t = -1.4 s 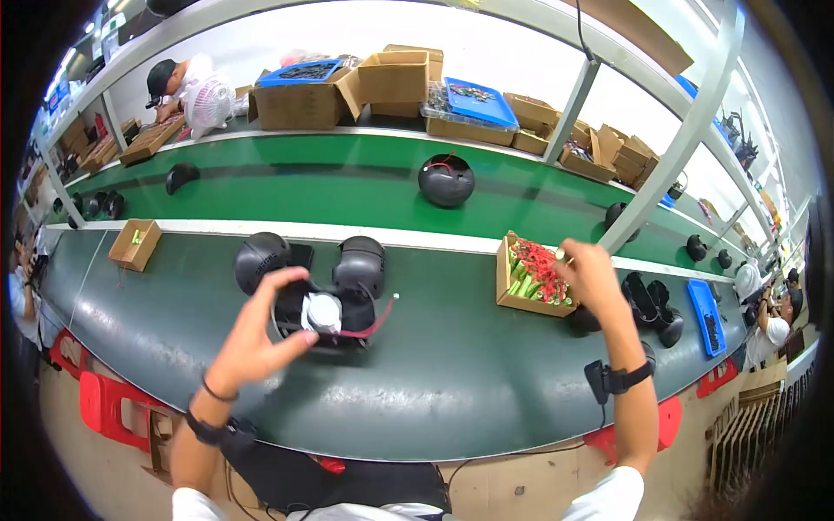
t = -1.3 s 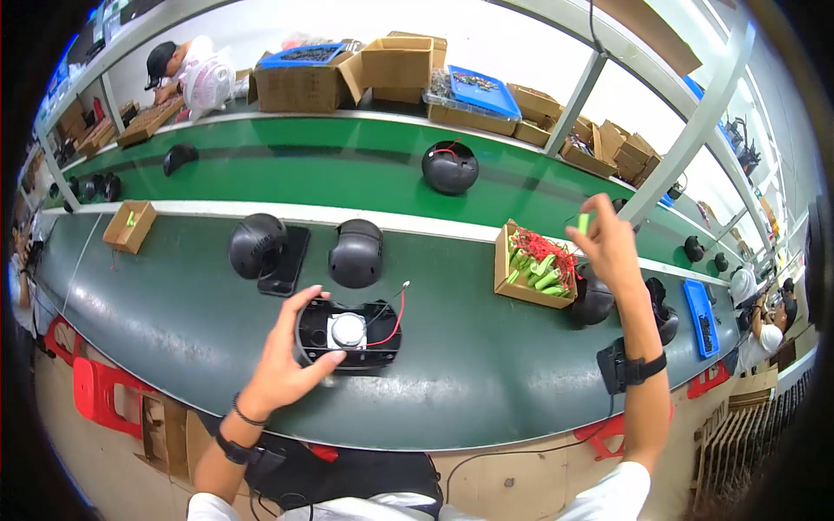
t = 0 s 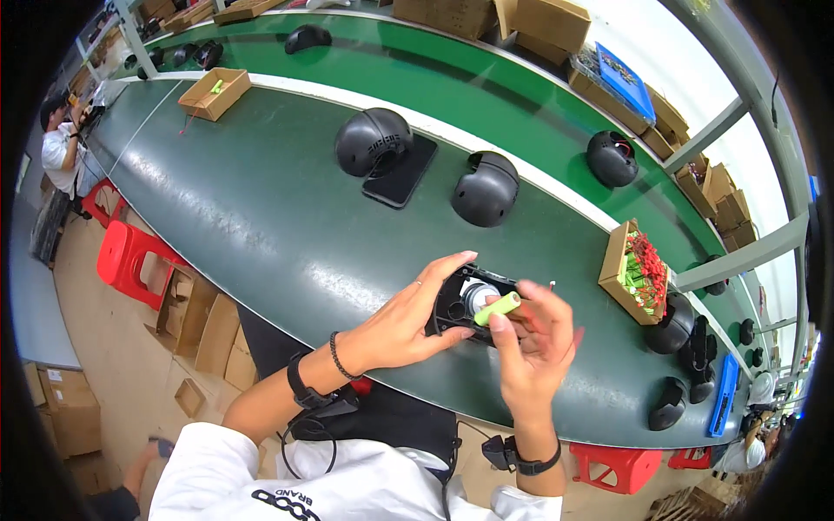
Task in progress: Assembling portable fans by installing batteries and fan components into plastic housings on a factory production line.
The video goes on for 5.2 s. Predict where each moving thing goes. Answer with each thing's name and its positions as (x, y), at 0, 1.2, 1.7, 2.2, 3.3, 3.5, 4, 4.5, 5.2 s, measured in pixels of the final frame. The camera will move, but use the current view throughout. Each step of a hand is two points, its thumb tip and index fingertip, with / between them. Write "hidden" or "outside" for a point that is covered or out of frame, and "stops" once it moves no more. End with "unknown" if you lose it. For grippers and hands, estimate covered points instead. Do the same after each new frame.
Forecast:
black housing half with round motor: (474, 302) (465, 284) (488, 304) (471, 312) (484, 307) (488, 306) (479, 311) (494, 313) (491, 309)
green battery with red wire: (496, 309) hidden (457, 312) (448, 316) (473, 304) (477, 300) (470, 294) (481, 295) (477, 299)
left hand: (466, 335)/(468, 250) (384, 352)/(425, 261) (424, 314)/(432, 303) (429, 321)/(432, 308) (438, 358)/(449, 326) (458, 338)/(442, 293) (455, 312)/(456, 299) (467, 335)/(469, 312) (448, 344)/(447, 292)
right hand: (491, 319)/(506, 292) (437, 317)/(448, 303) (463, 332)/(477, 301) (452, 329)/(479, 292) (466, 325)/(511, 273) (466, 324)/(517, 276) (439, 338)/(509, 281) (471, 323)/(522, 281) (471, 319)/(520, 283)

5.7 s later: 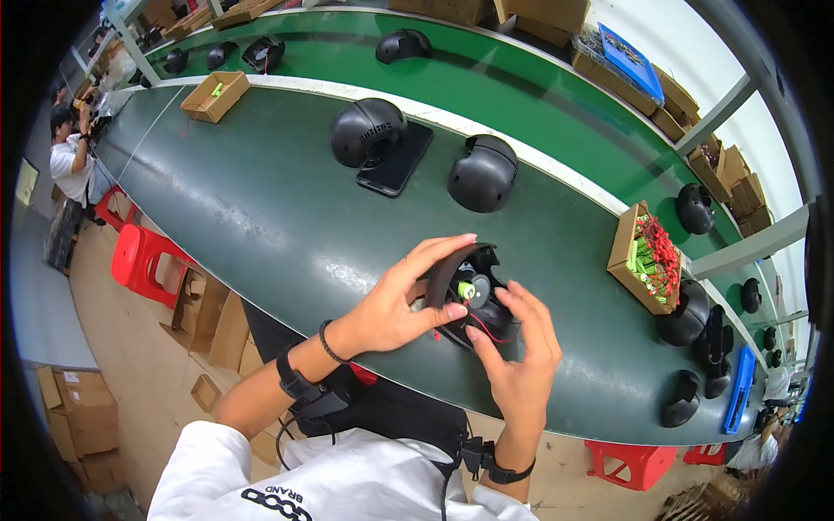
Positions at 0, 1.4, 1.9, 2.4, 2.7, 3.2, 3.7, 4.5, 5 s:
black housing half with round motor: (469, 294) (385, 259) (331, 221) (397, 247) (401, 256) (400, 240) (568, 111) (632, 144) (632, 144)
green battery with red wire: (465, 290) (377, 232) (378, 216) hidden hidden hidden hidden hidden hidden
black domed cover shell: (482, 173) (482, 173) (481, 174) (457, 269) (458, 269) (457, 241) (590, 115) (646, 151) (646, 151)
black housing half with round motor: (263, 53) (263, 53) (263, 53) (263, 53) (263, 53) (263, 53) (317, 58) (470, 272) (486, 272)
left hand: (462, 316)/(470, 238) (366, 242)/(372, 213) (370, 228)/(372, 195) (428, 244)/(450, 209) (426, 239)/(451, 220) (419, 207)/(447, 203) (331, 52)/(291, 63) (439, 288)/(500, 211) (478, 365)/(482, 351)
right hand: (471, 333)/(503, 287) (388, 350)/(375, 329) (473, 181)/(483, 105) (435, 332)/(468, 224) (439, 341)/(470, 226) (437, 328)/(507, 219) (557, 128)/(619, 123) (491, 275)/(507, 221) (523, 283)/(518, 250)

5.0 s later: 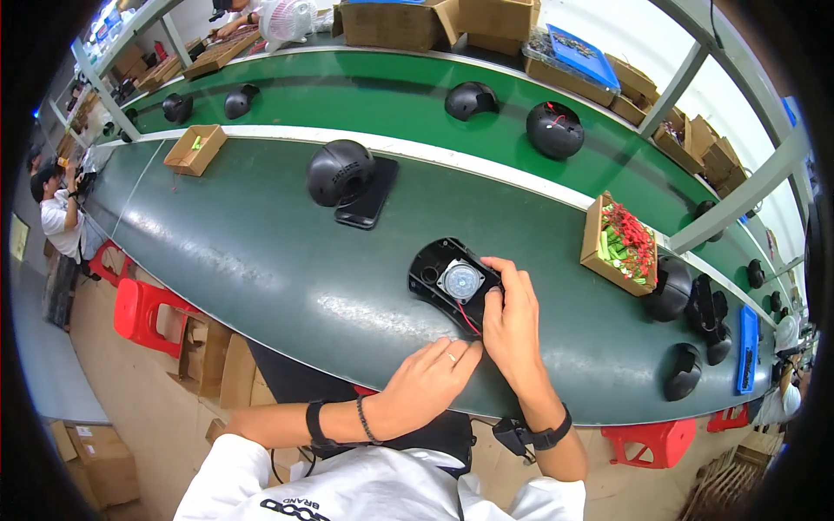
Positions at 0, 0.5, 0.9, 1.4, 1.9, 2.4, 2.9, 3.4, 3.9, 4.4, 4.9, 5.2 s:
black housing half with round motor: (456, 283) (483, 289) (471, 278) (459, 275) (444, 266) (438, 278) (425, 277) (431, 268) (456, 261) (466, 254) (446, 220) (451, 213)
green battery with red wire: hidden hidden hidden (629, 223) (454, 297) (435, 304) (421, 285) (430, 279) (456, 259) (464, 249) (452, 234) (455, 236)
left hand: (468, 369)/(469, 355) (449, 338)/(465, 238) (450, 321)/(455, 239) (451, 321)/(452, 239) (457, 320)/(456, 238) (426, 320)/(450, 240) (407, 304)/(406, 282) (425, 303)/(422, 291) (428, 312)/(431, 291) (457, 265)/(461, 211) (447, 248)/(432, 186) (458, 248)/(430, 187)
right hand: (498, 288)/(488, 258) (503, 287)/(499, 258) (610, 241)/(611, 235) (636, 219)/(638, 204) (448, 310)/(468, 302) (457, 327)/(443, 300) (441, 318)/(442, 260) (441, 309)/(457, 247) (447, 285)/(482, 231) (467, 290)/(509, 236) (488, 272)/(491, 268) (474, 267)/(477, 270)

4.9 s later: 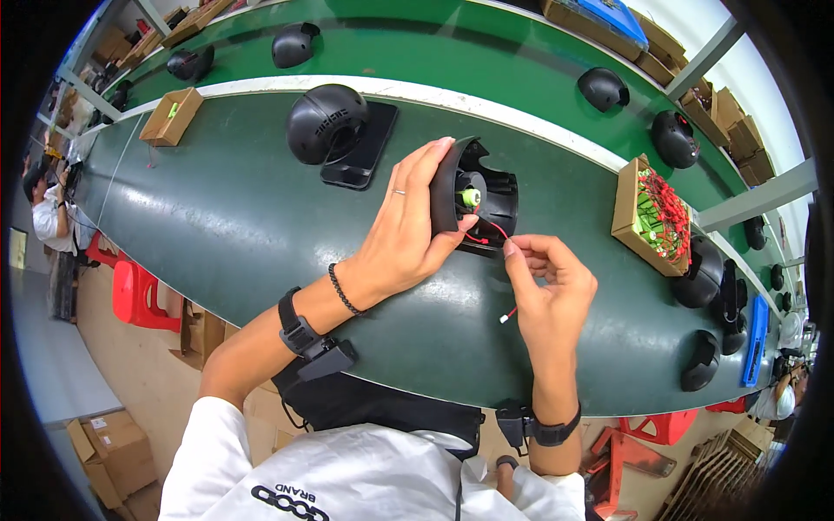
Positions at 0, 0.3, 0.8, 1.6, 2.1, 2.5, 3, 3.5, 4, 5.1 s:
black housing half with round motor: (474, 197) (481, 191) (449, 204) (448, 221) (457, 260) (451, 262) (447, 262) (476, 171) (520, 63) (569, 70)
green battery with red wire: (469, 198) (475, 203) (413, 167) (482, 196) hidden hidden hidden hidden hidden hidden
black domed cover shell: (603, 89) (603, 89) (603, 89) (603, 94) (507, 238) (500, 239) (496, 248) (523, 185) (542, 70) (593, 76)
left hand: (462, 215)/(444, 137) (477, 217)/(443, 139) (397, 171)/(418, 168) (468, 204)/(487, 177) (478, 238)/(505, 204) (476, 237)/(507, 212) (471, 220)/(503, 206) (446, 124)/(470, 125) (499, 34)/(488, 35) (472, 185)/(500, 157)
right hand: (512, 245)/(515, 240) (496, 239)/(499, 241) (457, 327)/(437, 305) (622, 80)/(629, 60) (515, 241)/(515, 211) (502, 262)/(515, 222) (522, 244)/(510, 215) (562, 206)/(559, 193) (520, 201)/(529, 192) (533, 214)/(532, 209)

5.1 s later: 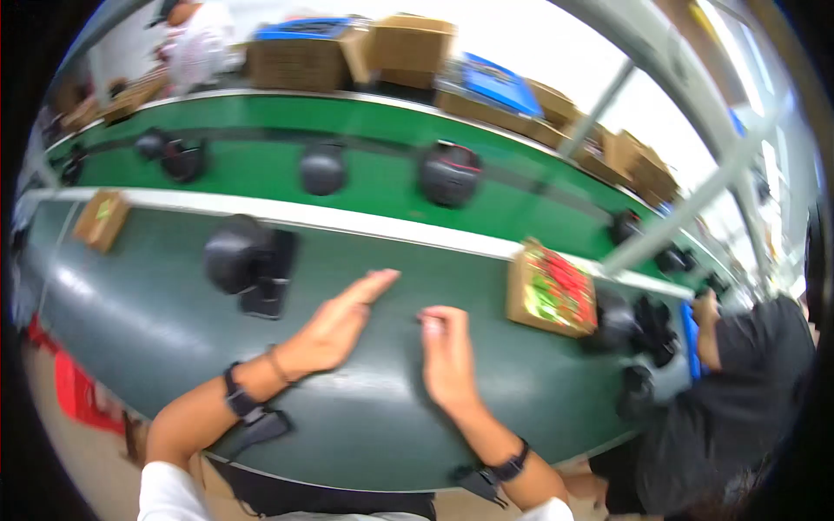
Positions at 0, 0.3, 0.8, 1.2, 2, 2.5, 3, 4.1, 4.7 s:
black housing half with round motor: (184, 159) (184, 159) (184, 159) (183, 168) (356, 351) (361, 361) (355, 361) (356, 365) (361, 369)
green battery with red wire: hidden hidden hidden hidden hidden hidden (542, 266) (636, 251) (660, 231)
left hand: (359, 305)/(381, 274) (360, 314)/(381, 279) (240, 194)/(227, 167) (180, 163)/(178, 150) (356, 384)/(329, 293) (358, 391)/(340, 320) (357, 390)/(333, 308) (357, 395)/(336, 314) (358, 395)/(338, 314)
right hand: (420, 319)/(420, 312) (417, 321)/(419, 313) (412, 330)/(423, 316) (394, 330)/(410, 310) (397, 380)/(414, 379) (528, 282)/(529, 262) (545, 278)/(550, 257) (619, 259)/(618, 246) (654, 231)/(647, 218)

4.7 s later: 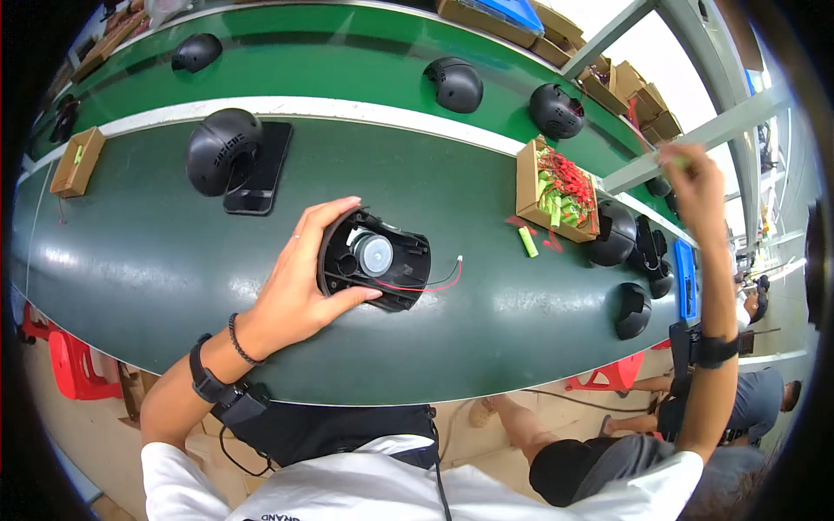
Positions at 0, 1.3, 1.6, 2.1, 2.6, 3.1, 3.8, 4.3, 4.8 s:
black housing half with round motor: (374, 259) (366, 265) (352, 282) (342, 285) (346, 274) (375, 259) (384, 241) (345, 239) (350, 227)
green battery with red wire: (676, 160) (362, 280) (338, 286) (328, 281) (338, 264) (361, 248) (375, 256) (292, 223) (352, 200)
left hand: (367, 293)/(349, 197) (377, 301)/(372, 215) (294, 295)/(332, 219) (313, 303)/(309, 286) (339, 297)/(334, 285) (362, 268)/(350, 197) (375, 274)/(363, 189) (298, 233)/(295, 198) (355, 208)/(343, 173)
right hand: (670, 159)/(664, 145) (372, 297)/(363, 274) (358, 311)/(349, 278) (352, 305)/(354, 255) (351, 288)/(367, 218) (365, 275)/(396, 205) (406, 272)/(410, 269) (339, 311)/(346, 299) (554, 105)/(582, 95)

